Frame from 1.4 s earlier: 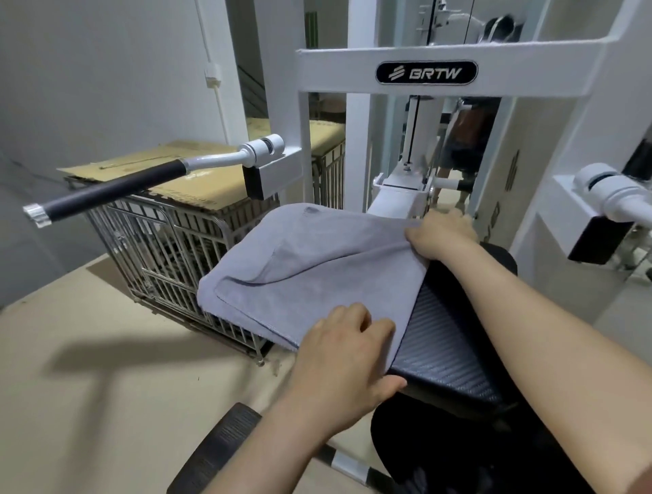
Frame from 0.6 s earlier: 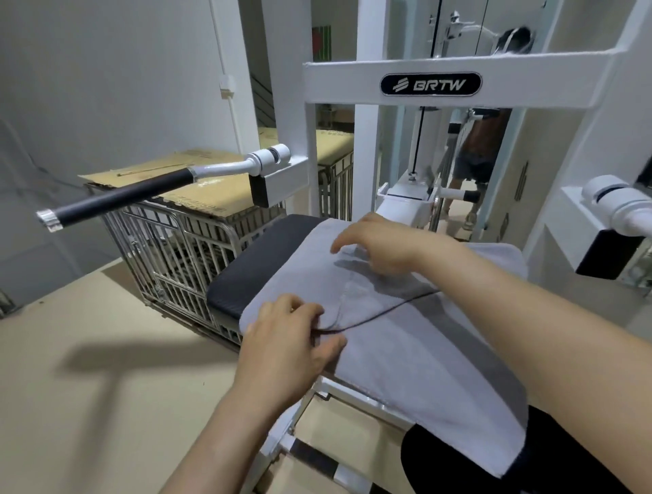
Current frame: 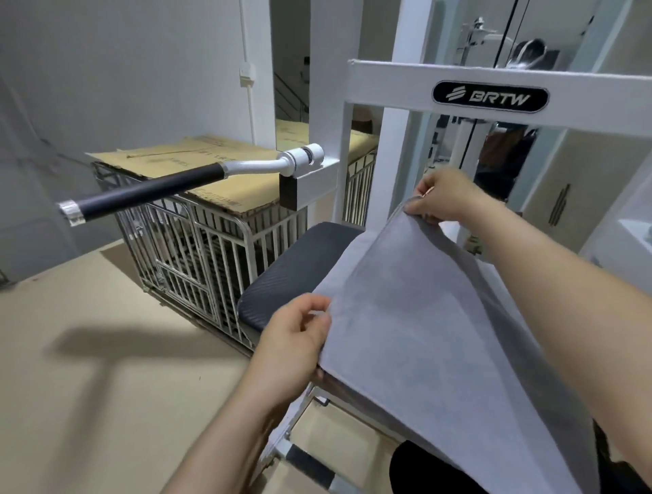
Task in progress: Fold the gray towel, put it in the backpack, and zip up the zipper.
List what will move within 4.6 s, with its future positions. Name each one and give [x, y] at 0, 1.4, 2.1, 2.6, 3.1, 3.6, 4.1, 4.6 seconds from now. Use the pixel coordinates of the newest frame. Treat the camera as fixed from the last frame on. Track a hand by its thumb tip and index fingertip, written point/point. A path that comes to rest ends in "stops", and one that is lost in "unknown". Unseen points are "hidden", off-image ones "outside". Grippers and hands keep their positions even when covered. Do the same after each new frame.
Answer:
gray towel: [438, 346] [409, 328] [386, 259] [378, 211] [371, 285] [373, 319] [345, 341] [363, 297]
left hand: [330, 313]/[342, 318] [321, 341]/[285, 341] [298, 185]/[304, 181] [290, 208]/[306, 202] [271, 295]/[288, 298] [250, 351]/[289, 332] [231, 327]/[236, 341] [284, 235]/[278, 251]
right hand: [407, 208]/[415, 207] [372, 212]/[376, 214] [436, 153]/[437, 154] [488, 212]/[480, 229] [486, 377]/[451, 359] [413, 442]/[404, 382] [451, 448]/[445, 431] [460, 266]/[463, 268]

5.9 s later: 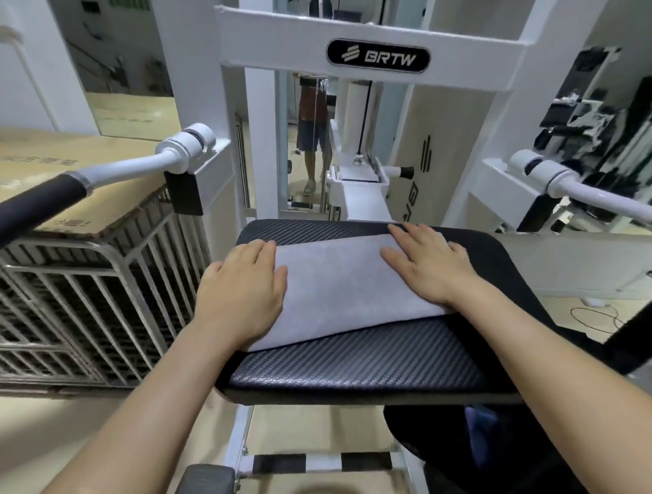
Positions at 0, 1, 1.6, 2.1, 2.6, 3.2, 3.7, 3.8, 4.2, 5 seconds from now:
gray towel: [341, 287] [318, 281] [330, 288] [344, 395] [300, 328] [314, 338] [383, 325] [406, 330] [575, 335] [532, 422]
black backpack: [489, 443] [489, 443] [489, 443] [489, 443] [489, 443] [489, 443] [489, 443] [489, 443] [489, 443] [510, 382]
left hand: [284, 263]/[274, 247] [291, 391]/[304, 313] [284, 334]/[296, 318] [351, 466]/[341, 462] [278, 315]/[244, 238] [300, 285]/[275, 281] [363, 261]/[363, 284] [386, 272]/[383, 283] [651, 421]/[630, 384] [419, 420]/[383, 401]
right hand: [385, 248]/[390, 226] [312, 414]/[294, 315] [330, 401]/[321, 329] [433, 479]/outside [313, 265]/[330, 274] [319, 281]/[330, 275] [383, 252]/[378, 222] [407, 250]/[416, 232] [590, 338]/[584, 356] [547, 404]/[554, 398]

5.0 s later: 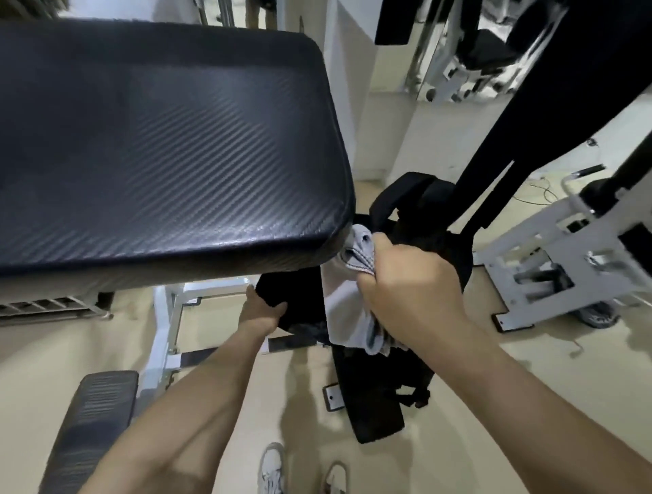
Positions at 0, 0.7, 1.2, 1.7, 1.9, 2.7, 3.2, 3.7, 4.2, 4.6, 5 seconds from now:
gray towel: [349, 290] [444, 327] [403, 371] [400, 382] [391, 354] [369, 371] [447, 414] stops
black backpack: [392, 255] [391, 286] [426, 345] [486, 372] [519, 403] [465, 400] [467, 403] [501, 426] [491, 361] [481, 328] [468, 320]
left hand: [287, 305]/[255, 291] [318, 343]/[324, 321] [346, 394]/[350, 440] outside outside outside outside [330, 424]/[342, 433] [355, 358]/[364, 361] [384, 324]/[372, 317] [368, 315]/[366, 330]
right hand: [371, 268]/[380, 261] [508, 370]/[488, 339] [449, 360]/[444, 346] [433, 384]/[422, 374] [432, 360]/[418, 346] [338, 415]/[324, 431] outside outside outside [598, 448]/[567, 452] [518, 437]/[545, 456]

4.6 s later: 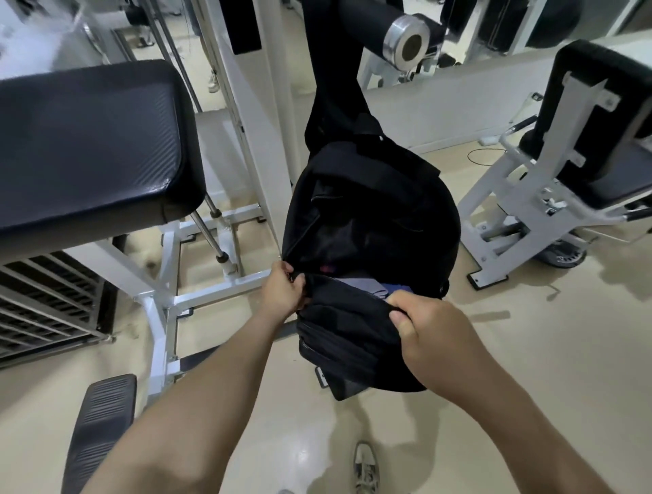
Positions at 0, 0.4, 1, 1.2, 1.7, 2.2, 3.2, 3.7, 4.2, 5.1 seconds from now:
black backpack: [369, 260] [365, 257] [342, 292] [322, 294] [337, 306] [359, 295] [344, 277] [431, 274] [385, 274] [385, 270]
left hand: [299, 275]/[289, 271] [288, 271]/[286, 283] [282, 302]/[281, 322] [248, 303]/[249, 322] [247, 288]/[243, 315] [290, 333]/[299, 283] [340, 267]/[335, 237] [400, 223]/[412, 216] [360, 250]/[377, 227] [437, 290]/[461, 289]
right hand: [395, 305]/[385, 317] [346, 312]/[376, 326] [395, 300]/[394, 314] [291, 340]/[322, 331] [250, 300]/[273, 294] [280, 297]/[293, 294] [340, 240]/[353, 260] [433, 210]/[440, 238] [452, 297]/[461, 313] [498, 316]/[494, 334]

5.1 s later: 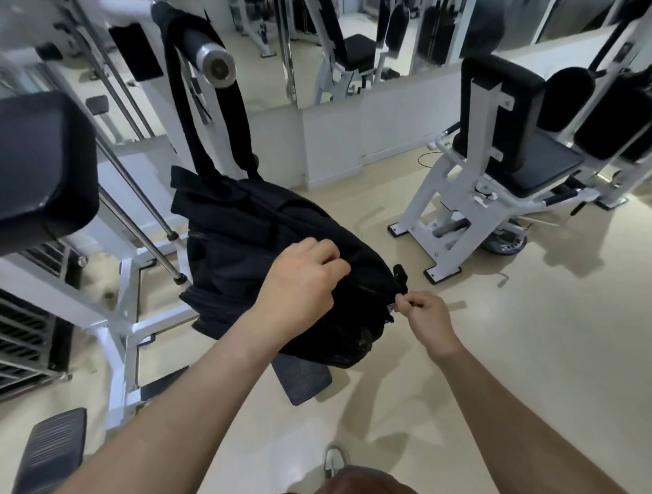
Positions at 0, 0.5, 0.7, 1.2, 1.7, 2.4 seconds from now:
black backpack: [280, 265] [240, 277] [238, 278] [232, 254] [213, 269] [223, 173]
left hand: [311, 274]/[336, 273] [264, 313]/[294, 313] [241, 323]/[273, 321] [243, 209]/[209, 173] [117, 29]/outside [180, 83]/[165, 36]
right hand: [397, 297]/[393, 314] [336, 266]/[329, 262] [268, 248]/[234, 233] [204, 163]/[187, 156] [232, 26]/outside [204, 73]/[200, 42]

